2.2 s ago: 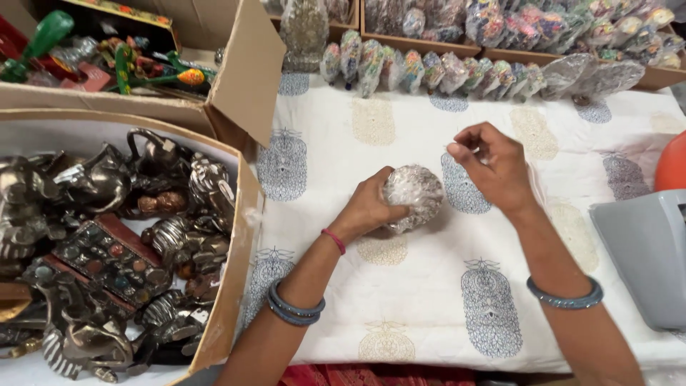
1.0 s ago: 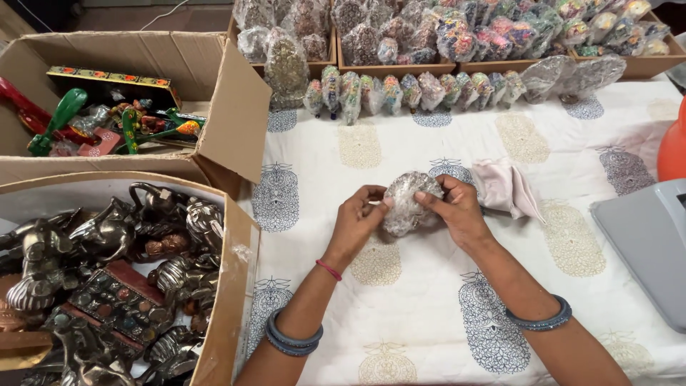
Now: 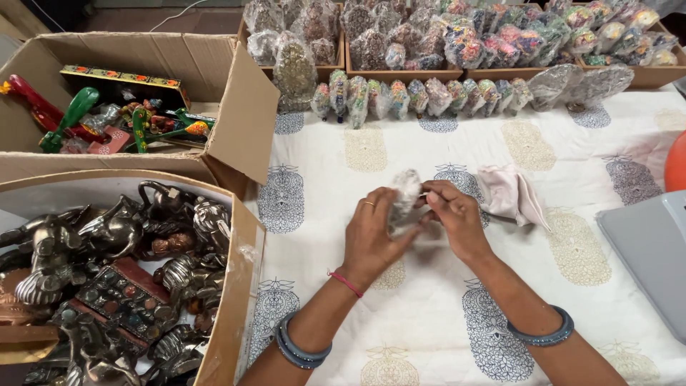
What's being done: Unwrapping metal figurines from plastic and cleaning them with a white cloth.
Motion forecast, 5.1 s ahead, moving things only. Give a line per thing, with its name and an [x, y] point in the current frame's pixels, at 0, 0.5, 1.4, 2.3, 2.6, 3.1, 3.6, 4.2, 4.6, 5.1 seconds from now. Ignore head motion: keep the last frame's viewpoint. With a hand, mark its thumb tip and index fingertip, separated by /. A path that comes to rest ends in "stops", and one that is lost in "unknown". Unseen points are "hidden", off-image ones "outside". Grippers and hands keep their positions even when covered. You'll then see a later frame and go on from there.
plastic-wrapped round metal figurine: [405, 197] [394, 199] [396, 210] [393, 209] [389, 203] [394, 208] [396, 208] [397, 210] [399, 215] [399, 216]
left hand: [417, 226]/[395, 192] [379, 197]/[385, 188] [384, 195]/[388, 200] [380, 194]/[385, 198] [374, 189]/[372, 199] [378, 194]/[385, 196] [380, 196]/[386, 198] [381, 196]/[387, 200] stops
right hand: [430, 196]/[423, 189] [429, 196]/[425, 187] [422, 206]/[417, 201] [417, 203]/[413, 198] [413, 213]/[410, 203] [411, 214]/[415, 214] [410, 208]/[409, 205] [423, 199]/[420, 189] [420, 201]/[418, 202] [422, 202]/[420, 195]

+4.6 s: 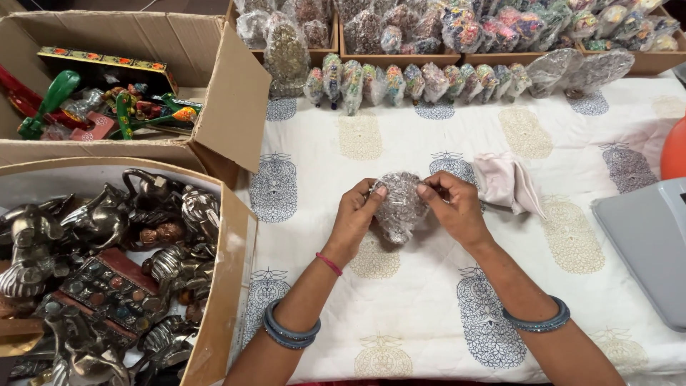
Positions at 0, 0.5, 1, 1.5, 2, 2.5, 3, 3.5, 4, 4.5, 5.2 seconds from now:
plastic-wrapped round metal figurine: [399, 205] [398, 205] [402, 209] [395, 201] [387, 192] [389, 193] [387, 192] [391, 192] [393, 195] [398, 196] [407, 197]
left hand: [384, 188]/[391, 191] [383, 188]/[391, 190] [391, 191]/[397, 192] [381, 183]/[387, 187] [366, 177]/[373, 175] [368, 179]/[377, 180] [366, 178]/[376, 178] [374, 185]/[380, 181] [379, 188]/[384, 185] [388, 193]/[388, 190] [388, 197]/[392, 185]
right hand: [420, 190]/[418, 192] [422, 191]/[420, 184] [419, 193]/[419, 192] [420, 190]/[416, 177] [405, 205]/[407, 208] [404, 203]/[416, 213] [408, 194]/[409, 197] [396, 203]/[414, 165] [396, 208]/[408, 192] [404, 201]/[414, 197] [421, 194]/[421, 183]

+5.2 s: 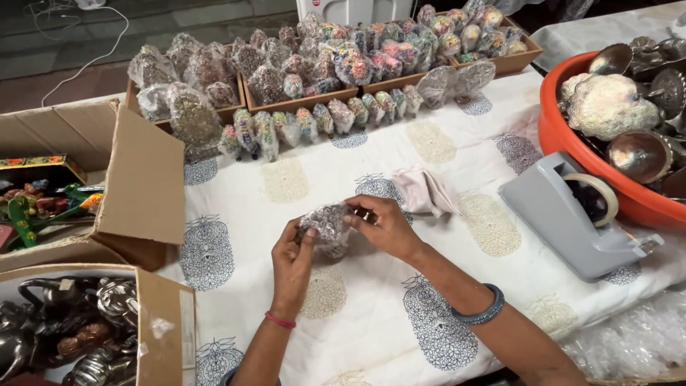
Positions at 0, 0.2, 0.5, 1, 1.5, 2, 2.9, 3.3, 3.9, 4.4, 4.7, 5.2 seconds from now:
plastic-wrapped round metal figurine: [326, 227] [333, 218] [408, 143] [472, 94] [468, 94] [468, 93] [463, 88] stops
large whitish scalloped metal figurine: [609, 106] [609, 106] [609, 106] [609, 106] [609, 106] [609, 106] [609, 106] [609, 106] [628, 100] [664, 93] [664, 94] [590, 101]
left hand: [313, 230]/[316, 217] [310, 228]/[305, 206] [311, 227]/[306, 215] [317, 231]/[315, 220] [316, 231]/[316, 221] [317, 233]/[316, 223] [316, 233]/[313, 219] [316, 234]/[312, 220] [319, 240]/[315, 223] stops
right hand: [344, 219]/[342, 208] [354, 213]/[353, 204] [432, 140]/[429, 133] [492, 93]/[493, 87] [484, 98]/[487, 88] [459, 117]/[485, 105] [453, 121]/[484, 102] [449, 151]/[474, 127] [555, 102]/[561, 71] [636, 91]/[661, 65] [639, 84]/[663, 76] [589, 74]/[601, 64]

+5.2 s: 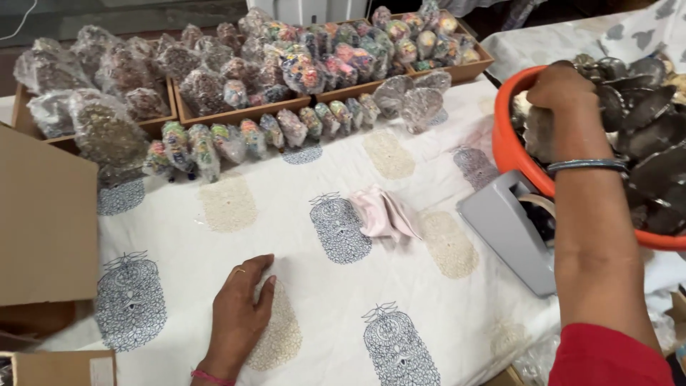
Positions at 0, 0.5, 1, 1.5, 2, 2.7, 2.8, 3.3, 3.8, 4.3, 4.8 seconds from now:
white cloth: [384, 214] [384, 214] [384, 214] [384, 214] [373, 227] [303, 277] [303, 277] [296, 244] [310, 259] [292, 314] [317, 264]
small fan-shaped metal figurine: [523, 105] [547, 71] [338, 198] [279, 286] [286, 286] [275, 278] [276, 278] [283, 290] [286, 289] [282, 281] [287, 288]
left hand: [270, 279]/[268, 258] [269, 276]/[266, 257] [255, 258]/[253, 246] [238, 270]/[228, 247] [299, 330]/[262, 255] [304, 319]/[246, 238] [304, 320]/[247, 237] [298, 324]/[267, 241] [293, 329]/[266, 247] [293, 326]/[252, 252] [294, 321]/[246, 242]
right hand: [534, 93]/[544, 83] [566, 57]/[570, 51] [353, 190]/[352, 177] [345, 203]/[340, 188] [377, 249]/[356, 203] [316, 294]/[298, 274] [324, 297]/[304, 279] [314, 275]/[291, 257] [320, 278]/[296, 261] [310, 328]/[287, 307] [325, 272]/[295, 256]

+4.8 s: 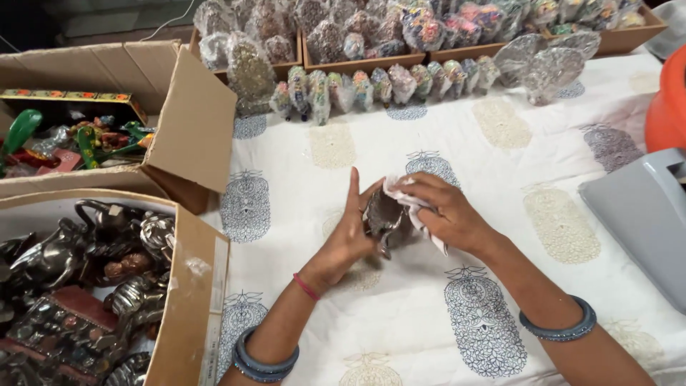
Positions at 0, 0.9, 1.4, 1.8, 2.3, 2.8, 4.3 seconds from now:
white cloth: [413, 204] [372, 204] [357, 240] [347, 266] [370, 195] [368, 243] [380, 206]
small fan-shaped metal figurine: [383, 214] [348, 201] [353, 200] [348, 211] [348, 225] [343, 211] [350, 219]
left hand: [384, 243]/[352, 166] [331, 186]/[344, 163] [338, 196]/[359, 170] [325, 187]/[359, 176] [338, 191]/[370, 180] [324, 186]/[354, 171] [337, 191]/[370, 184]
right hand: [419, 214]/[394, 191] [393, 234]/[368, 213] [366, 257]/[356, 211] [373, 283]/[349, 260] [391, 225]/[361, 201] [375, 258]/[364, 224] [404, 224]/[374, 205]

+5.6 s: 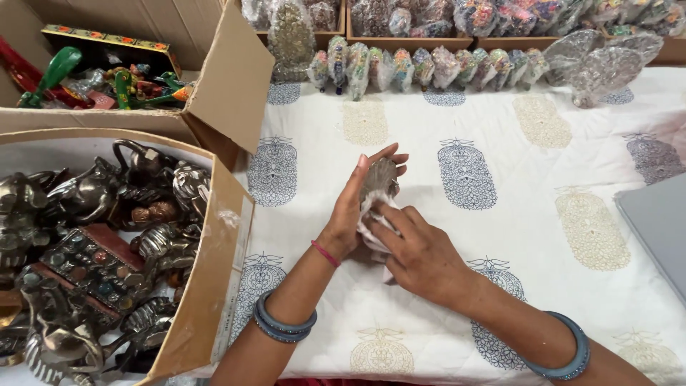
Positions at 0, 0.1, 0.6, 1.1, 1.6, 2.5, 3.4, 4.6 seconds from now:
white cloth: [376, 220] [372, 235] [415, 192] [416, 209] [414, 221] [399, 217] [391, 214] [401, 186]
small fan-shaped metal figurine: [379, 180] [377, 187] [388, 210] [379, 201] [382, 204] [360, 181] [371, 195] [380, 202]
left hand: [358, 156]/[394, 147] [358, 156]/[396, 149] [392, 175]/[416, 185] [375, 163]/[404, 152] [383, 170]/[410, 161] [339, 154]/[367, 135] [362, 162]/[398, 149] [377, 165]/[403, 160]
right hand: [390, 255]/[373, 219] [398, 257]/[376, 229] [435, 211]/[403, 194] [423, 217]/[405, 187] [416, 226]/[396, 200] [420, 231]/[396, 213] [401, 239]/[388, 206] [416, 205]/[394, 189]

